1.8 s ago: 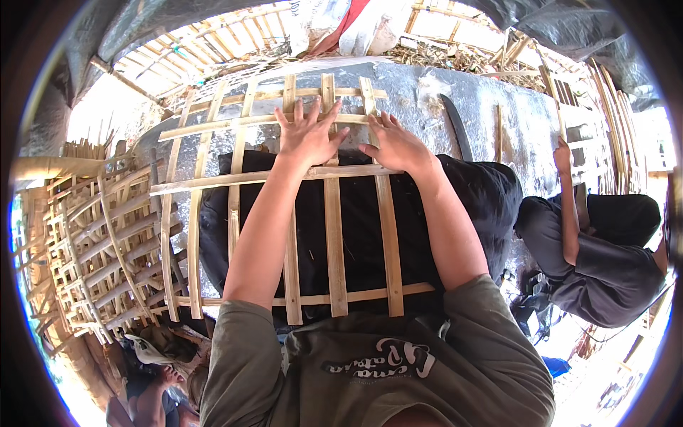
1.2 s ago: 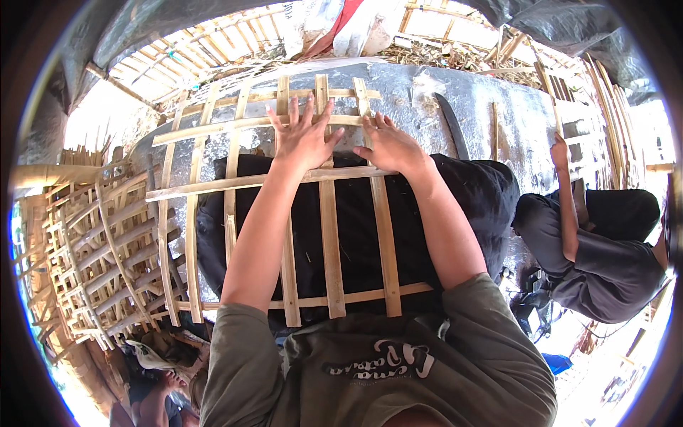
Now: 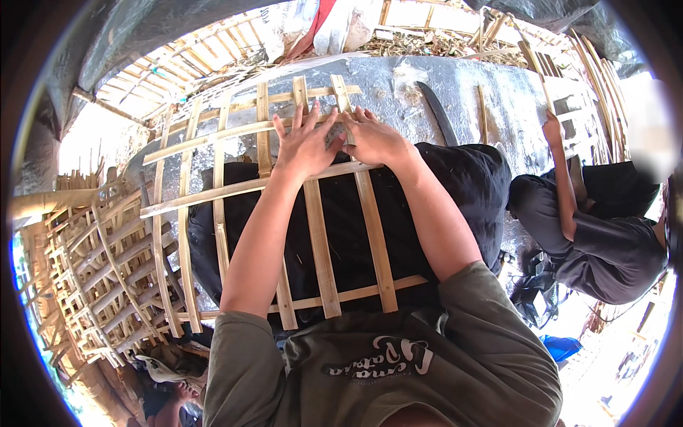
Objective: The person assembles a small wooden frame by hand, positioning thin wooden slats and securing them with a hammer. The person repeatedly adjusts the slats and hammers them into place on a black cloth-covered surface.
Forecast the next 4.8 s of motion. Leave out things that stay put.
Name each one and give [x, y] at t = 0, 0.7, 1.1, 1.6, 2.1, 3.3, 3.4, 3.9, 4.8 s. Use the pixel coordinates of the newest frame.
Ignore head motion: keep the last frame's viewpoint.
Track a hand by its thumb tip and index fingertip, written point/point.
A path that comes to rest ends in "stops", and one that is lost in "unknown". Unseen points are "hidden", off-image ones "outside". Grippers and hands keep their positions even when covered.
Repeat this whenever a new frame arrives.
small clear plastic nail container: hidden [501, 147] [501, 147] [501, 147] [498, 144] [505, 151] [505, 151] [507, 151] [477, 117]
right hand: [344, 149]/[345, 112] [505, 122]/[508, 120] [505, 152]/[503, 155] [497, 148]/[496, 149] [496, 146]/[495, 147] [508, 147]/[508, 146] [509, 148]/[509, 146] [508, 152]/[509, 146] [471, 134]/[467, 125]

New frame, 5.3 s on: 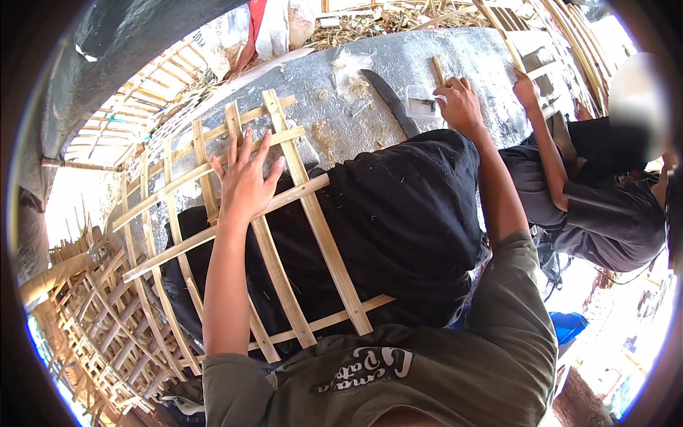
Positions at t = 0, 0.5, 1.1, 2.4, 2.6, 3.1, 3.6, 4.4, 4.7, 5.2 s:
wooden-handled hammer: hidden hidden hidden [482, 280] [482, 280] [482, 280] [482, 280] [487, 279] [506, 273] [531, 277]
small metal nail: hidden hidden hidden [436, 84] [454, 86] hidden hidden hidden hidden hidden
right hand: [440, 100]/[437, 95] [423, 102]/[421, 98] [426, 100]/[423, 100] [434, 83]/[437, 78] [455, 87]/[459, 83] [493, 182]/[491, 175] [499, 236]/[500, 231] [479, 272]/[478, 271] [499, 265]/[497, 263] [523, 273]/[525, 268]

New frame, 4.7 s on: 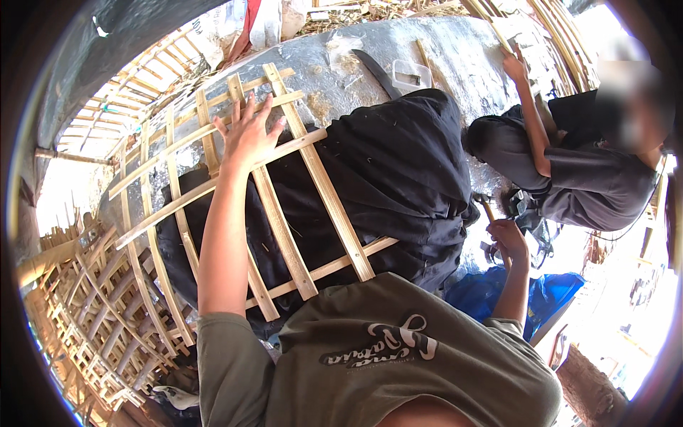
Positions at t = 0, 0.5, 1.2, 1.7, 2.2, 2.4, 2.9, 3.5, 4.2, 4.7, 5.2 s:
wooden-handled hammer: [497, 231] [523, 215] [342, 58] [314, 86] [311, 93] [313, 94] [314, 80] [299, 75] [305, 81] [312, 83] [312, 87]
small metal nail: hidden hidden hidden [287, 83] [282, 93] [287, 92] hidden hidden [276, 73] [286, 88] [288, 92]
right hand: [489, 231]/[487, 230] [514, 227]/[515, 223] [319, 52]/[318, 49] [285, 87]/[290, 84] [282, 94]/[287, 91] [284, 94]/[288, 92] [294, 62]/[292, 62] [287, 58]/[276, 65] [282, 73]/[277, 74] [285, 91]/[290, 86] [286, 93]/[291, 89]

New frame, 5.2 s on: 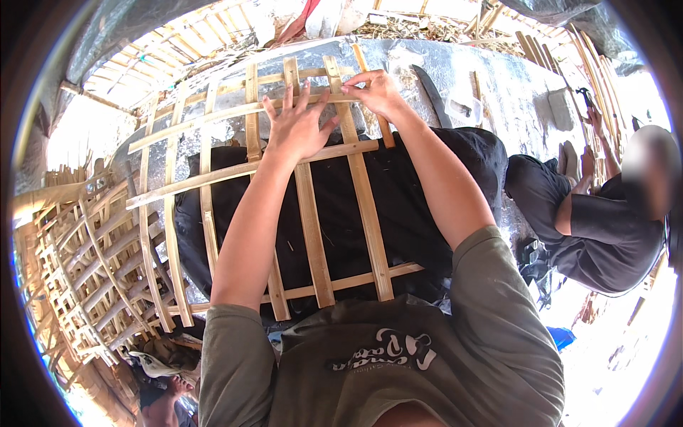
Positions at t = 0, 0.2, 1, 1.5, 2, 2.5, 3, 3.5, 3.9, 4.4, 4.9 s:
right hand: [341, 91]/[347, 89] [341, 93]/[346, 90] [341, 98]/[345, 95] [341, 98]/[346, 95] [341, 97]/[345, 94] [341, 98]/[343, 94] [343, 103]/[344, 96] stops

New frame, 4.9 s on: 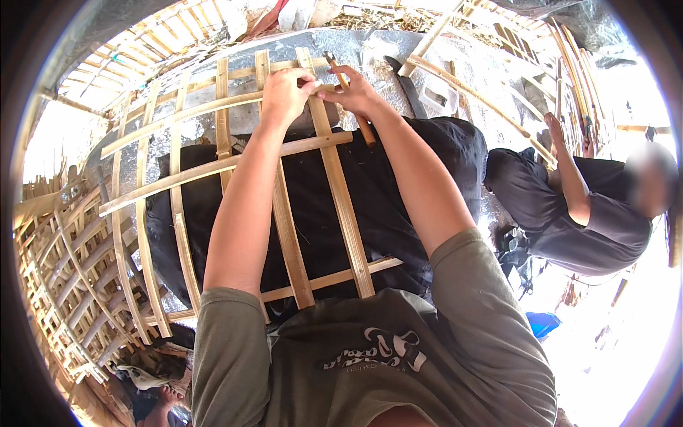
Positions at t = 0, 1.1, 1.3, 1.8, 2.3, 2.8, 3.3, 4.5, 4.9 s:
wooden-handled hammer: [351, 98] [390, 75] [391, 73] [384, 88] [373, 108] [375, 106] [377, 98] [359, 125] [393, 87]
right hand: [315, 98]/[330, 74] [367, 53]/[367, 49] [378, 57]/[372, 60] [366, 71]/[374, 69] [353, 91]/[364, 86] [358, 88]/[367, 84] [358, 89]/[367, 81] [346, 113]/[354, 106] [375, 62]/[384, 60]

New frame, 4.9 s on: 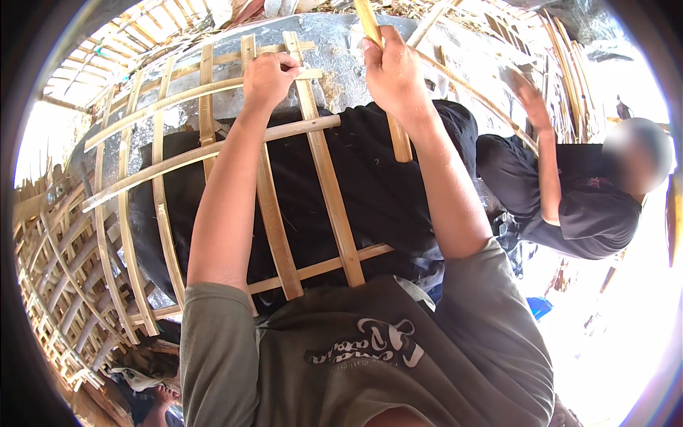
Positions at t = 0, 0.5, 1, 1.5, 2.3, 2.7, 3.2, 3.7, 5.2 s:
wooden-handled hammer: [384, 69] [350, 72] [345, 81] [346, 83] [344, 82] [346, 85] [348, 84] [349, 84] [343, 80]
left hand: [298, 70]/[295, 69] [290, 67]/[296, 65] [281, 64]/[292, 60] [277, 65]/[272, 48] [281, 62]/[248, 42] [273, 59]/[245, 49] [271, 66]/[228, 48] [263, 62]/[231, 54] [273, 65]/[234, 49]
right hand: [366, 44]/[375, 42] [333, 43]/[339, 44] [308, 69]/[343, 57] [306, 75]/[344, 62] [304, 73]/[342, 63] [309, 72]/[344, 66] [310, 71]/[342, 67] [310, 71]/[342, 68] [305, 70]/[339, 60]

